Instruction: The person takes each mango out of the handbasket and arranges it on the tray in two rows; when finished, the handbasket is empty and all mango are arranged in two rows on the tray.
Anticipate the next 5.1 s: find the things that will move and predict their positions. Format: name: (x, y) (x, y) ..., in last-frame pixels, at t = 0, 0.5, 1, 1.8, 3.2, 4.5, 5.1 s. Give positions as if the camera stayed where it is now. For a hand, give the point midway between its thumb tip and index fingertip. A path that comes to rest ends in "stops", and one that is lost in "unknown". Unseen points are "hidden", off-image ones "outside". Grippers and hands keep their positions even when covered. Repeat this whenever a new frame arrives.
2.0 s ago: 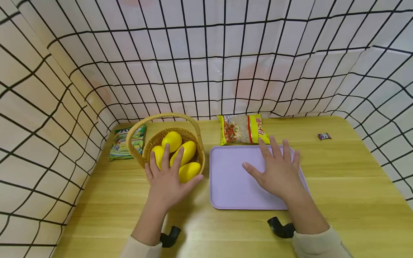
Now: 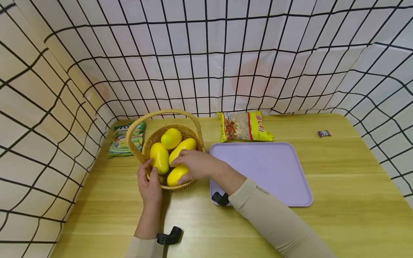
yellow mango: (179, 174) (179, 174) (179, 175) (187, 164) (223, 160) (218, 154) (218, 154)
right hand: (177, 174) (179, 174) (179, 174) (187, 163) (221, 148) (221, 144) (222, 144)

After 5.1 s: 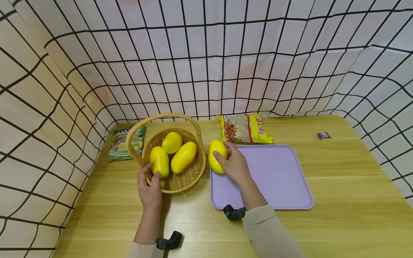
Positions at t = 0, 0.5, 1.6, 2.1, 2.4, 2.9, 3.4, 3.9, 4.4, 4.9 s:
yellow mango: (184, 157) (184, 157) (184, 157) (184, 157) (184, 157) (180, 160) (179, 161) (179, 165) (182, 170) (181, 171)
right hand: (222, 147) (223, 145) (223, 147) (225, 143) (205, 158) (175, 162) (175, 165) (177, 167) (179, 170) (181, 173)

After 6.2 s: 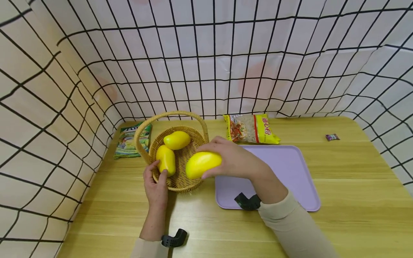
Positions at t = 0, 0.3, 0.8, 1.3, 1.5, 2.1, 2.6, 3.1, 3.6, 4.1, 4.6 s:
yellow mango: (203, 165) (235, 167) (274, 153) (280, 158) (280, 157) (283, 157) stops
right hand: (201, 165) (233, 160) (273, 140) (279, 142) (280, 142) (284, 142) unknown

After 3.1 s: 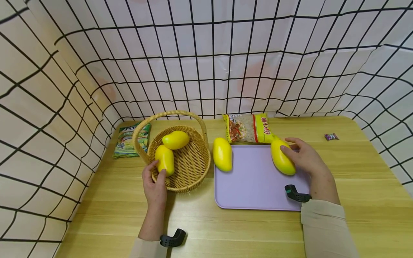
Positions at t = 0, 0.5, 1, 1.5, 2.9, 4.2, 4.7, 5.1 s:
right hand: (285, 141) (288, 140) (290, 131) (245, 146) (167, 155) (164, 156) (165, 157) (170, 160)

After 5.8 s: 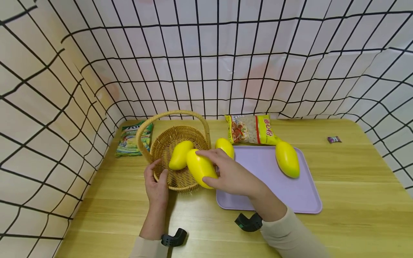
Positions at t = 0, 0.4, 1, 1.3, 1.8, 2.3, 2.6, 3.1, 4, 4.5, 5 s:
yellow mango: (202, 168) (221, 182) (228, 190) stops
right hand: (202, 166) (225, 175) (231, 181) (231, 182) (230, 182) (231, 183) (231, 182) (232, 182) (233, 177) (201, 188) (181, 157)

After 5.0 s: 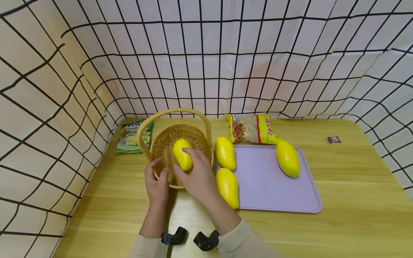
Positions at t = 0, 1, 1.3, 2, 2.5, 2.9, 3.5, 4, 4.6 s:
yellow mango: (183, 153) (182, 147) (182, 147) (181, 148) (180, 147) (177, 143) (208, 166) (241, 177) (274, 180)
right hand: (182, 156) (181, 142) (181, 143) (182, 146) (181, 145) (177, 141) (203, 162) (241, 167) (274, 171)

